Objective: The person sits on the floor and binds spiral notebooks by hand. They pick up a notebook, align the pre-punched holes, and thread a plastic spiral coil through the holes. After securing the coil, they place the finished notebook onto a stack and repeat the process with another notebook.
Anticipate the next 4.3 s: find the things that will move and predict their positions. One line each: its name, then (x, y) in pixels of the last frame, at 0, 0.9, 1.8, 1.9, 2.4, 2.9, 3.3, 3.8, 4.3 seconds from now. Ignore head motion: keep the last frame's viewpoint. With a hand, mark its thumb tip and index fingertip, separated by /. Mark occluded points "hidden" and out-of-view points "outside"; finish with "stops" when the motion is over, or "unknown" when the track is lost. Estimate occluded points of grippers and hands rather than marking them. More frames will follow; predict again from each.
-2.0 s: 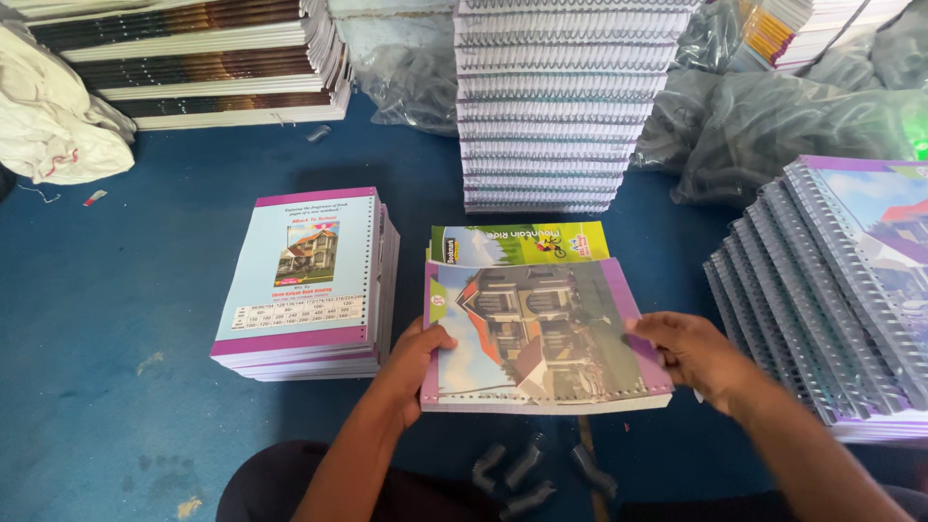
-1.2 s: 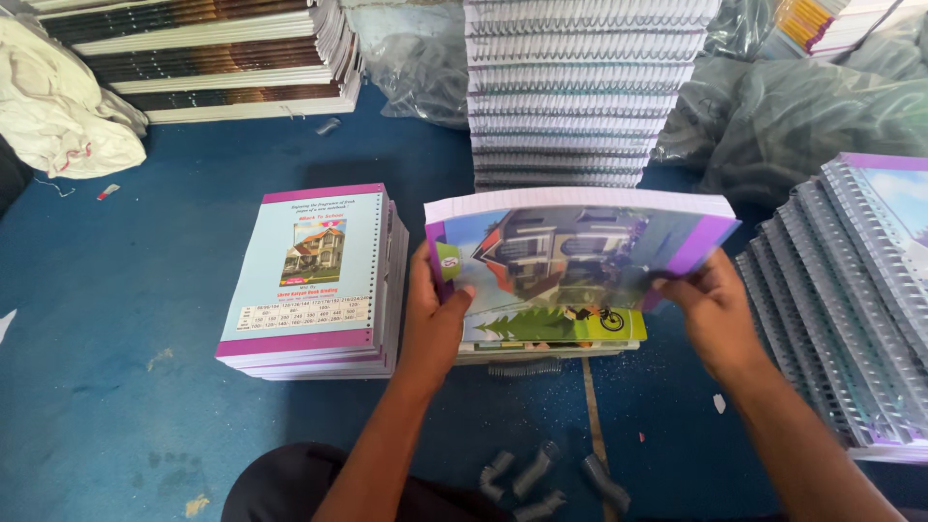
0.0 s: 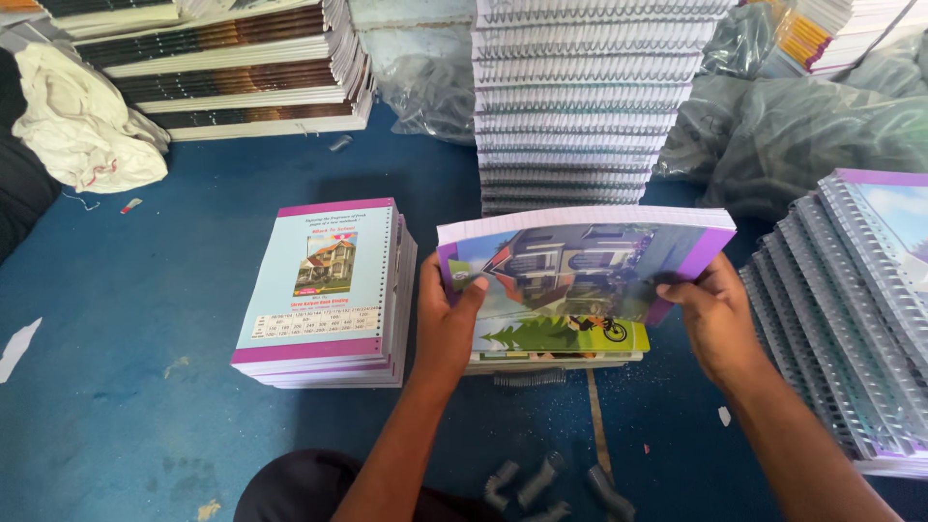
purple-edged punched notebook with house cover: (577, 273) (578, 270) (573, 271) (574, 269) (588, 243) (627, 237) (619, 241) (608, 239) (588, 273)
left hand: (482, 282)/(465, 255) (486, 285)/(469, 259) (487, 276)/(476, 262) (489, 276)/(478, 261) (501, 280)/(504, 262) (541, 259)/(535, 242) (538, 262)/(525, 241) (532, 261)/(528, 246) (536, 310)/(534, 295)
right hand: (665, 293)/(666, 253) (679, 245)/(695, 160) (574, 259)/(572, 210) (559, 257)/(551, 225) (627, 227)/(607, 203) (669, 257)/(667, 224) (656, 262)/(659, 231) (652, 252)/(660, 228) (613, 233)/(610, 208)

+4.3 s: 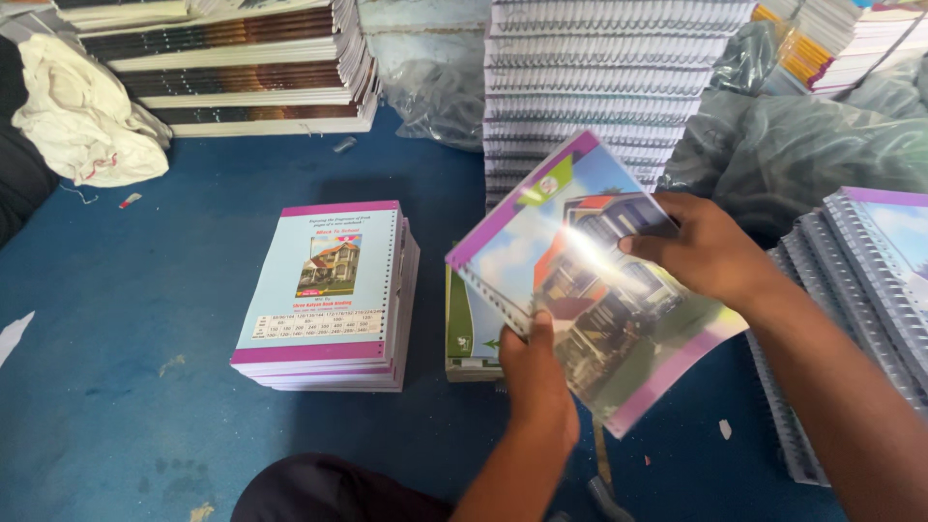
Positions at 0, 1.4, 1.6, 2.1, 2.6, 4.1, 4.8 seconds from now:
purple-edged punched notebook with house cover: (594, 283) (561, 327) (561, 325) (569, 327) stops
long clear plastic spiral coil: hidden hidden hidden hidden (516, 408) (559, 447) (552, 409)
left hand: (543, 318)/(541, 303) (565, 401)/(565, 404) (533, 443)/(534, 431) (508, 424)/(485, 399) (513, 411)/(510, 414) (564, 464)/(557, 439) (480, 428)/(496, 431)
right hand: (623, 245)/(619, 220) (544, 288)/(525, 223) (541, 289)/(540, 219) (616, 382)/(629, 359) (580, 456)/(585, 432) (580, 442)/(574, 440) (667, 377)/(653, 386)

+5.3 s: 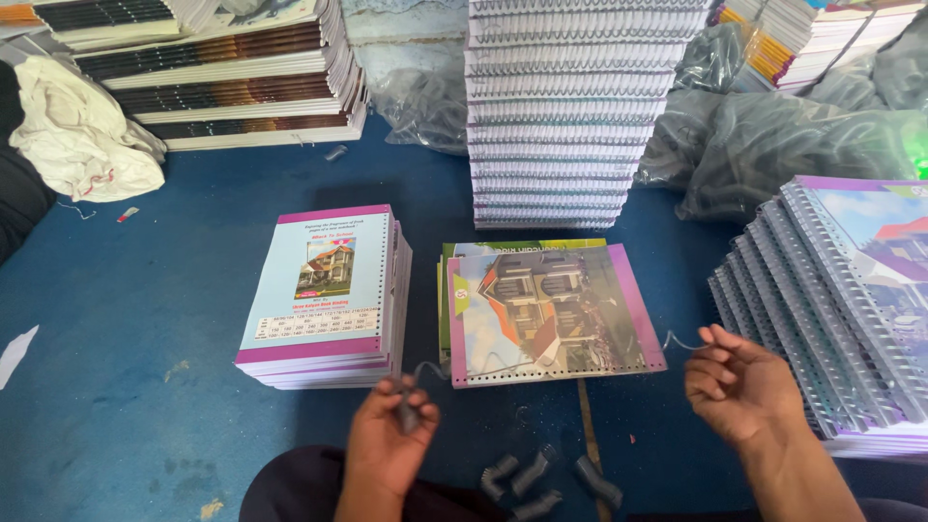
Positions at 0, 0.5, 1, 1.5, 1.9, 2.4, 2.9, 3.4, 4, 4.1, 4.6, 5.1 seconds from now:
long clear plastic spiral coil: (544, 362) (537, 362) (550, 385) (538, 392) (541, 394) (597, 387) (565, 350) (552, 392) (577, 359) (580, 356) (551, 374) (551, 378)
left hand: (398, 397)/(387, 389) (352, 389)/(345, 383) (524, 410)/(535, 397) (530, 409)/(533, 400) (545, 419)/(515, 384) (516, 431)/(522, 433) (398, 371)/(402, 363) (524, 399)/(533, 403) (533, 406)/(537, 406) (534, 406)/(540, 410) (522, 400)/(528, 411) (521, 402)/(529, 410)
right hand: (719, 330)/(710, 336) (729, 332)/(719, 335) (589, 371)/(589, 356) (546, 420)/(534, 399) (559, 408)/(555, 388) (711, 322)/(697, 326) (760, 317)/(755, 318) (596, 363)/(585, 362) (592, 367)/(605, 349) (594, 366)/(608, 351) (571, 375)/(583, 356) (566, 388)/(562, 373)

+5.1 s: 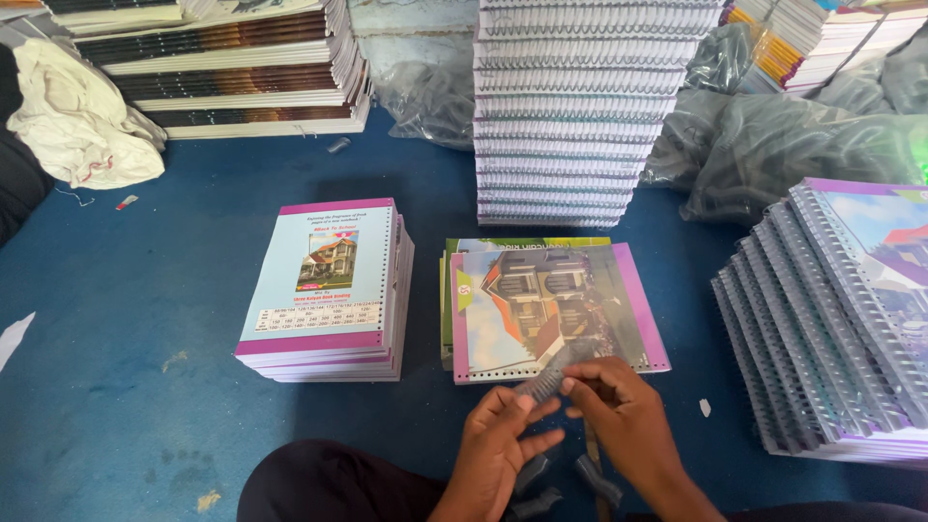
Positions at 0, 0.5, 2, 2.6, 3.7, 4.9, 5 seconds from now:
long clear plastic spiral coil: (554, 374) (553, 377) (533, 343) (554, 387) (446, 397) (424, 393) (426, 392)
left hand: (523, 397)/(531, 405) (527, 400)/(530, 409) (296, 364)/(309, 363) (480, 373)/(499, 375) (419, 388)/(428, 396) (433, 358)/(442, 383) (435, 359)/(443, 383)
right hand: (569, 384)/(564, 369) (569, 397)/(569, 377) (760, 319)/(753, 320) (580, 390)/(576, 386) (492, 439)/(491, 430) (455, 397)/(447, 390) (456, 397)/(447, 391)

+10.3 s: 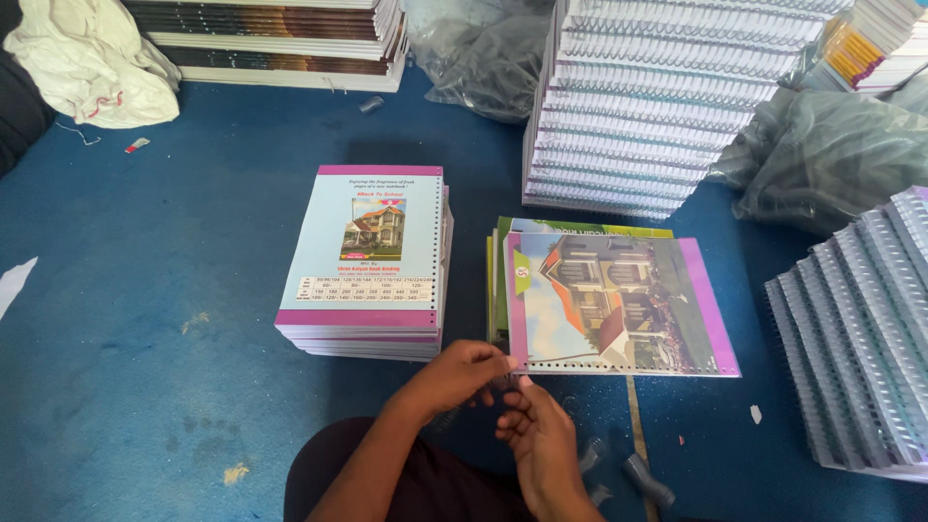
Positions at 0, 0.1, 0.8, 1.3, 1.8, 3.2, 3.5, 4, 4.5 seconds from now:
long clear plastic spiral coil: (490, 389) (490, 388) (492, 387) (487, 387) (489, 384) (495, 378) stops
left hand: (512, 359)/(512, 376) (512, 360)/(512, 376) (506, 371)/(501, 376) (517, 362)/(511, 369) (511, 353)/(504, 363) (506, 354)/(500, 385) (506, 389)/(497, 361) (506, 349)/(496, 387) (504, 352)/(495, 378)
right hand: (529, 383)/(511, 394) (528, 384)/(510, 395) (529, 367)/(507, 380) (530, 366)/(507, 383) (528, 368)/(519, 365) (539, 361)/(516, 372) (534, 360)/(512, 373) (528, 365)/(520, 358) (525, 376)/(520, 374)

